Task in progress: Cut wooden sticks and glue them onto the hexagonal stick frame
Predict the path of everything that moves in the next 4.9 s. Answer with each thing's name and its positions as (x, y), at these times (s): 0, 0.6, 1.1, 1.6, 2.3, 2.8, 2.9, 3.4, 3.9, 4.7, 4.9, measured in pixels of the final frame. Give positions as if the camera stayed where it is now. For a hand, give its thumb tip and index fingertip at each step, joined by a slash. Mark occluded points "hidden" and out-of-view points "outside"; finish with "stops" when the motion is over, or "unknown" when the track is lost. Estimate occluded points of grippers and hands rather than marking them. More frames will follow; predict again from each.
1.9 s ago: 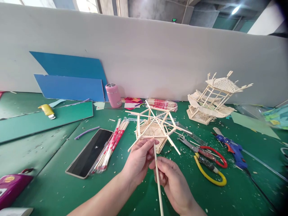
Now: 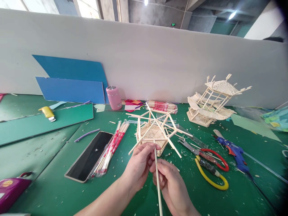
long wooden stick: (158, 184) (158, 182) (159, 182) (157, 182) (159, 181) (159, 183) (158, 183) (158, 182) (158, 184) (122, 183) (120, 180)
left hand: (156, 144)/(160, 149) (150, 152)/(152, 159) (158, 165)/(166, 180) (161, 167)/(164, 180) (161, 160)/(167, 175) (161, 163)/(165, 174) (161, 163)/(165, 173) (160, 162)/(164, 171) (157, 160)/(164, 168) (137, 171)/(131, 189) (132, 171)/(128, 188)
right hand: (157, 161)/(153, 173) (157, 161)/(154, 174) (157, 162)/(152, 172) (158, 161)/(152, 169) (158, 153)/(153, 160) (158, 150)/(152, 156) (158, 150)/(152, 155) (157, 149)/(152, 156) (157, 148)/(153, 156) (142, 151)/(136, 158) (140, 150)/(136, 159)

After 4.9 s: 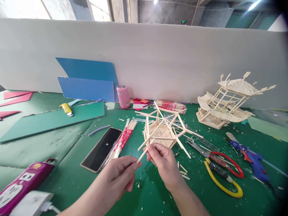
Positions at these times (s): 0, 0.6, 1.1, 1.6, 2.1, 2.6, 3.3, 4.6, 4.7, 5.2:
long wooden stick: (130, 172) (132, 169) (133, 167) (129, 169) (128, 167) (128, 166) (151, 176) (164, 175) stops
left hand: (142, 164)/(137, 180) (143, 161)/(143, 169) (144, 159)/(145, 165) (143, 155)/(143, 167) (141, 150)/(140, 163) (141, 150)/(141, 162) (157, 159)/(158, 173) (168, 158)/(169, 172) stops
right hand: (149, 146)/(145, 155) (148, 144)/(145, 156) (149, 144)/(147, 157) (148, 143)/(146, 155) (147, 143)/(144, 153) (147, 143)/(144, 153) (159, 149)/(155, 160) (165, 149)/(162, 159) (165, 148)/(162, 158) (165, 149)/(161, 157)

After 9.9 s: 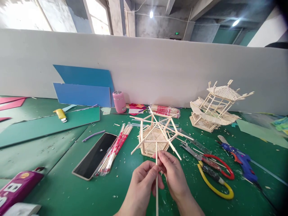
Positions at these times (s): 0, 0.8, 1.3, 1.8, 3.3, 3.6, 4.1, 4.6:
long wooden stick: (157, 182) (158, 186) (158, 185) (158, 185) (158, 184) (157, 184) (157, 190) (149, 198)
left hand: (159, 163)/(162, 174) (160, 165)/(161, 176) (161, 165)/(162, 177) (161, 163)/(163, 176) (161, 162)/(163, 175) (160, 161)/(162, 174) (162, 174)/(164, 189) (161, 195)/(167, 201)
right hand: (160, 152)/(158, 163) (165, 166)/(159, 170) (165, 166)/(160, 172) (164, 166)/(159, 173) (164, 166)/(159, 174) (164, 167)/(160, 176) (174, 169)/(170, 170) (218, 168)/(213, 162)

